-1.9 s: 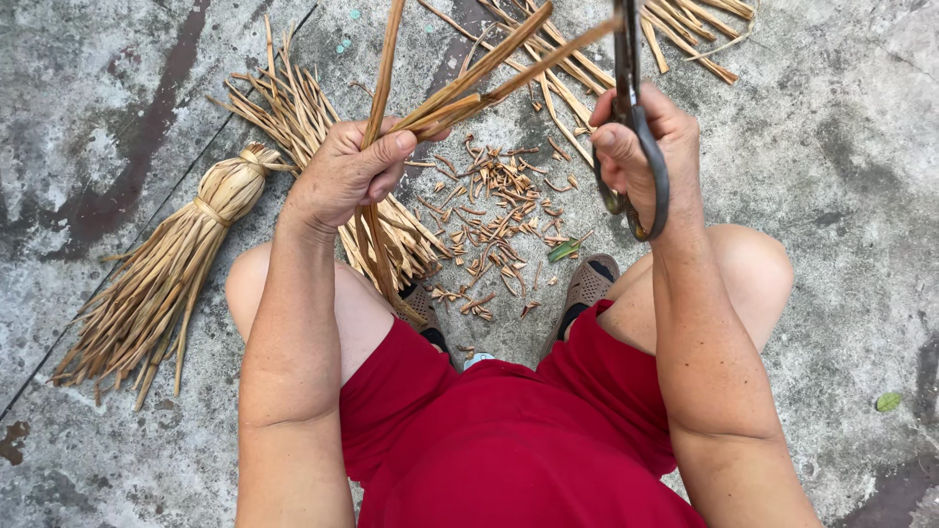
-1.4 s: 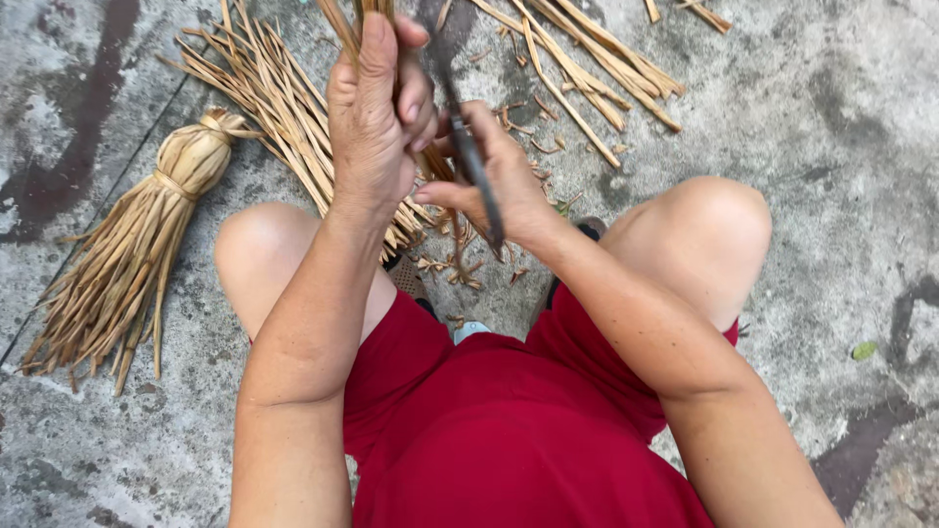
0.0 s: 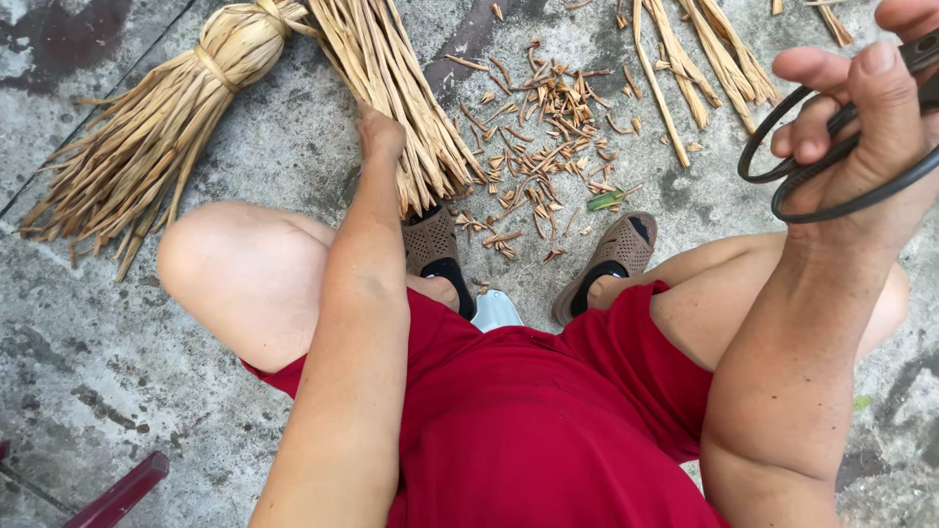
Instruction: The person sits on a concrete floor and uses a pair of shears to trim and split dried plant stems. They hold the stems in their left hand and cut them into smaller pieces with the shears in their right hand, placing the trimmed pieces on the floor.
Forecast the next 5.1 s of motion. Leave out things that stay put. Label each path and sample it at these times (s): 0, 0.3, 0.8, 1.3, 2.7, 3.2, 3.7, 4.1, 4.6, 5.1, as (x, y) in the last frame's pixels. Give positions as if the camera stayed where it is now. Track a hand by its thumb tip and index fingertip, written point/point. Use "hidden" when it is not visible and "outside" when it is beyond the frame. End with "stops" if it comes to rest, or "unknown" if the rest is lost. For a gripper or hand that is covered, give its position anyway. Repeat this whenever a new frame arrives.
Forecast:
dark metal shears: (866, 117) (911, 156) (878, 266) (874, 88) hidden hidden outside outside (743, 27) (674, 86)
loose pile of long dried stems: (704, 59) (704, 59) (704, 59) (704, 59) (704, 59) (704, 59) (704, 59) outside outside (612, 18)
left hand: (386, 125)/(349, 98) (407, 119)/(351, 91) (515, 84)/(485, 50) (569, 74)/(567, 45) (557, 80)/(549, 22) (564, 76)/(551, 21) (565, 73)/(555, 16) (562, 79)/(559, 11) (545, 66)/(564, 6) (562, 78)/(553, 24)
right hand: (871, 70)/(876, 50) (893, 111)/(899, 82) (827, 305)/(896, 247) (862, 124)/(880, 79) unknown

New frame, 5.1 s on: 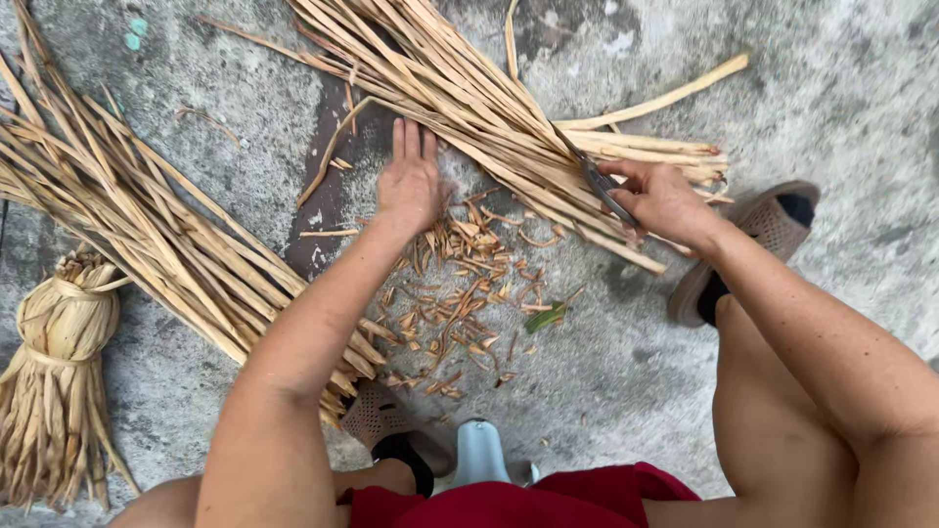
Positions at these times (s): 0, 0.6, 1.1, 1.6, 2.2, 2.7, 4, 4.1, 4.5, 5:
dark metal shears: (599, 179) (599, 177) (710, 196) outside outside outside outside outside outside outside
small bunch of dried stems: hidden hidden hidden (460, 527) outside outside outside outside outside outside
loose pile of long dried stems: (491, 117) (504, 125) (504, 197) outside stops
left hand: (458, 185)/(424, 123) (449, 152)/(471, 130) (431, 223)/(428, 210) outside/(471, 510) outside outside/(325, 494) outside outside outside outside
right hand: (610, 196)/(596, 170) (609, 190)/(598, 164) (713, 223)/(719, 181) outside/(762, 520) outside outside/(425, 527) outside outside outside outside

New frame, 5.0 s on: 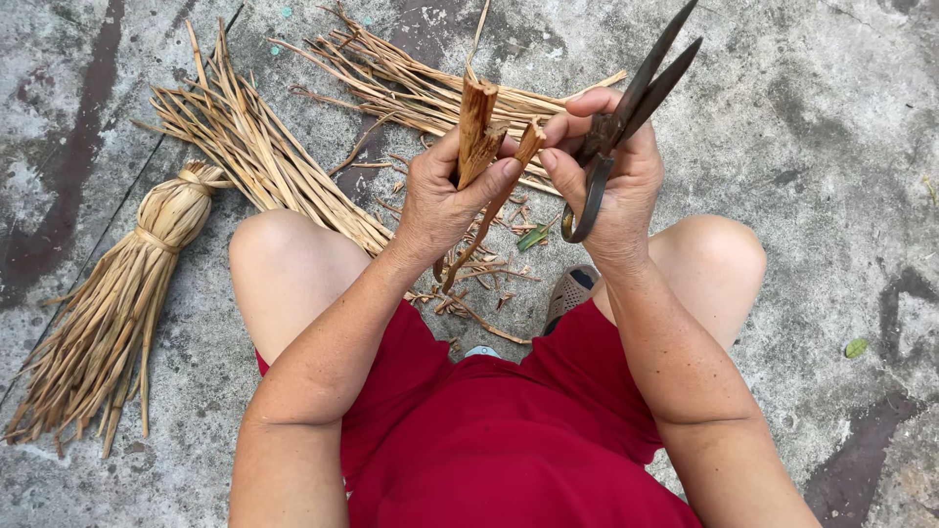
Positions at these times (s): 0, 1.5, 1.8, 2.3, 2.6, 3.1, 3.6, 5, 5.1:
dark metal shears: (607, 135) (567, 133) (511, 152) (500, 152) (503, 156) (521, 151) (546, 138) (535, 150) (517, 155)
small bunch of dried stems: (477, 179) (451, 170) (438, 171) (444, 174) (441, 173) (443, 176) (455, 165) (453, 174) (451, 174)
left hand: (513, 170)/(511, 146) (474, 133)/(475, 120) (451, 120)/(452, 105) (458, 128)/(461, 123) (455, 125)/(459, 119) (462, 129)/(464, 121) (484, 134)/(490, 119) (460, 125)/(460, 110) (457, 124)/(455, 109)
right hand: (540, 154)/(575, 110) (505, 167)/(542, 109) (471, 214)/(507, 135) (461, 207)/(500, 142) (461, 201)/(497, 147) (473, 182)/(501, 147) (497, 159)/(525, 121) (479, 180)/(518, 112) (468, 195)/(505, 125)

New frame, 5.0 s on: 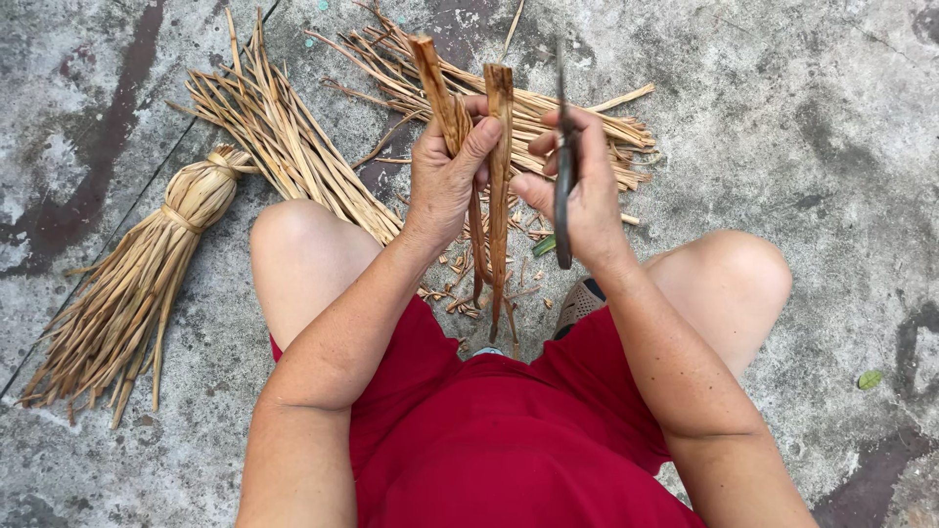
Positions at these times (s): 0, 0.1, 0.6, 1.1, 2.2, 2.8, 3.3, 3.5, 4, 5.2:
dark metal shears: (565, 154) (547, 158) (527, 151) (530, 151) (535, 154) (603, 117) (553, 130) (550, 118) (551, 133) (517, 158)
small bunch of dried stems: (481, 173) (480, 173) (480, 175) (486, 175) (482, 180) (516, 191) (491, 214) (494, 208) (473, 206) (466, 192)
left hand: (493, 125)/(494, 111) (490, 124)/(488, 109) (496, 128)/(492, 122) (506, 138)/(500, 132) (493, 129)/(510, 124) (532, 168)/(552, 155) (478, 170)/(503, 167) (473, 162)/(495, 151) (474, 159)/(455, 133) (473, 127)/(472, 126)
right hand: (508, 180)/(550, 116) (495, 195)/(536, 128) (484, 198)/(524, 148) (488, 190)/(522, 148) (496, 179)/(517, 137) (536, 152)/(570, 108) (500, 169)/(522, 121) (506, 162)/(524, 115) (504, 160)/(532, 124) (470, 207)/(515, 144)

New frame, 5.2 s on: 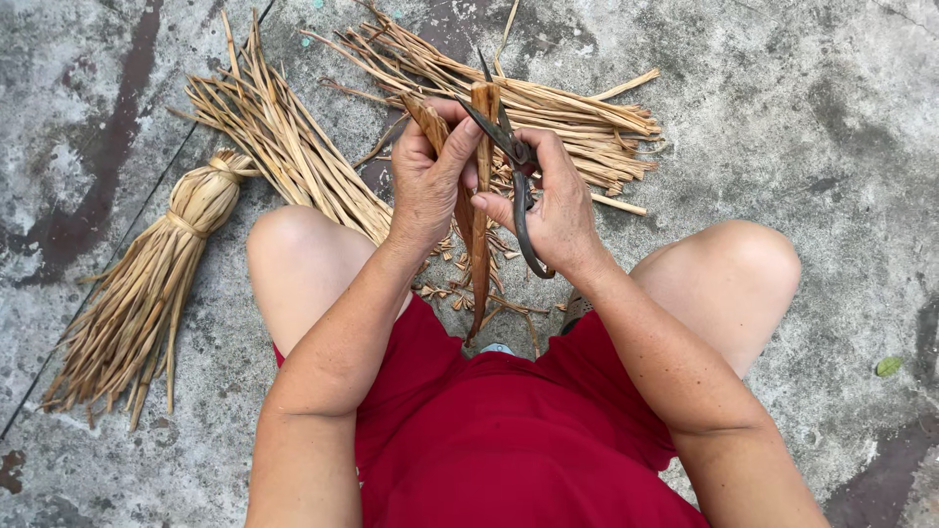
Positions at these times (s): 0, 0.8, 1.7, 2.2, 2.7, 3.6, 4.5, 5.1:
dark metal shears: (518, 154) (517, 155) (514, 159) (567, 140) (465, 270) (626, 137) (585, 154) (592, 144)
small bunch of dried stems: (467, 191) (473, 188) (499, 217) (527, 158) (382, 124) (405, 132) (428, 141) (437, 155)
left hand: (472, 124)/(471, 123) (483, 127)/(482, 127) (580, 273)/(560, 228) (466, 130)/(490, 119) (329, 8)/outside (417, 130)/(436, 128) (441, 149)/(450, 143) (458, 158)/(467, 142)
right hand: (471, 205)/(516, 140) (469, 194)/(511, 149) (498, 186)/(477, 184) (517, 184)/(534, 152) (456, 284)/(457, 264) (588, 160)/(601, 125) (549, 186)/(573, 158) (553, 184)/(576, 145)

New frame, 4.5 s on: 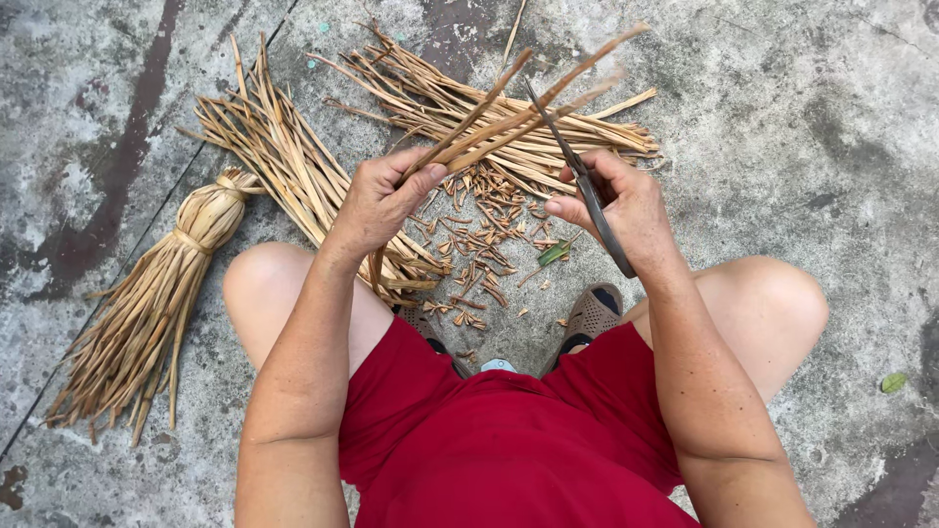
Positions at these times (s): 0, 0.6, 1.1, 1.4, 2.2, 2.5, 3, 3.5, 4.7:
dark metal shears: (582, 176) (588, 168) (591, 159) (511, 227) (640, 131) (624, 128) (697, 130) (750, 136) (783, 156)
small bunch of dried stems: (428, 164) (438, 178) (403, 151) (481, 194) hidden hidden hidden hidden hidden
left hand: (441, 172)/(450, 166) (458, 181)/(467, 165) (411, 126)/(434, 119) (462, 114)/(483, 144) unknown
right hand: (547, 207)/(570, 180) (550, 207)/(573, 168) (533, 201)/(560, 159) (462, 244)/(486, 209) (613, 117)/(616, 101) (593, 129)/(601, 108) (665, 134)/(669, 115) (721, 154)/(720, 134) (746, 149)/(748, 132)

